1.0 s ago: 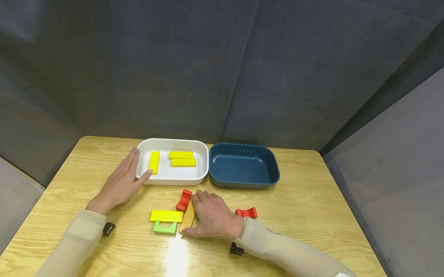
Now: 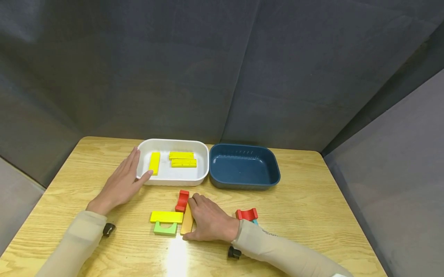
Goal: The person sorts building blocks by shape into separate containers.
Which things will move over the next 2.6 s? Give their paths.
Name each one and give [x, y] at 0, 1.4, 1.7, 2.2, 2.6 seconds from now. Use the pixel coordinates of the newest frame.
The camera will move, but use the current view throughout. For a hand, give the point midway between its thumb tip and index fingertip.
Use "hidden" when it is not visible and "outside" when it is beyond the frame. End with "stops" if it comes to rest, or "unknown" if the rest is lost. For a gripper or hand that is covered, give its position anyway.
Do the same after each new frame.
orange rectangular block: [187, 219] [191, 212] [191, 209] [190, 199] [188, 185]
right hand: [194, 219] [196, 210] [195, 206] [195, 199] [193, 185]

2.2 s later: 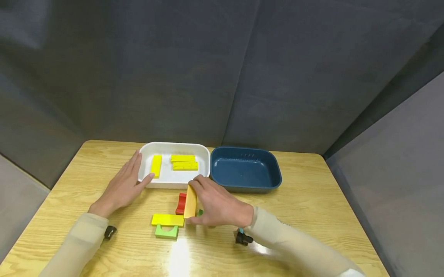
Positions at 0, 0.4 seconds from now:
orange rectangular block: [191, 202] [189, 188]
right hand: [196, 202] [194, 188]

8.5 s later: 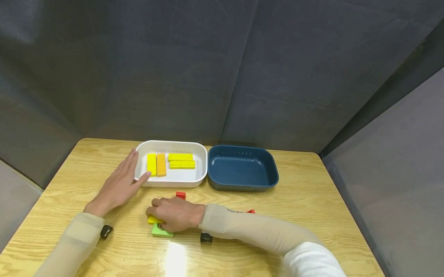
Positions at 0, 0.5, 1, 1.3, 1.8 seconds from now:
yellow rectangular block: [162, 219] [161, 217] [162, 209] [165, 204] [173, 185]
right hand: [163, 219] [162, 215] [164, 206] [168, 200] [175, 184]

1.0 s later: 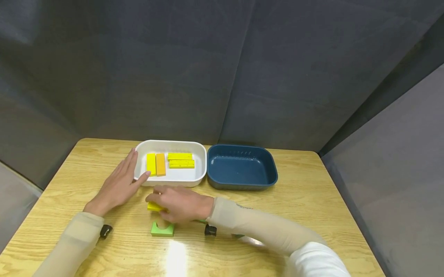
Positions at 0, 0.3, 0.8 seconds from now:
yellow rectangular block: [162, 209] [164, 203] [172, 184]
right hand: [163, 205] [167, 199] [174, 183]

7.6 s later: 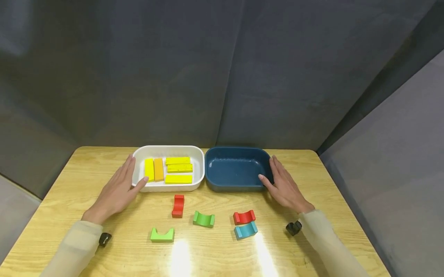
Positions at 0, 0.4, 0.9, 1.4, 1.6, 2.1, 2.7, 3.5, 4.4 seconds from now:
light green arch block: [162, 236] [162, 236] [162, 236] [162, 236] [162, 236] [162, 236] [162, 236] [163, 236] [169, 222]
left hand: [149, 167] [149, 167] [149, 166] [151, 168] [155, 179] [171, 215] [174, 236] [173, 236] [178, 222]

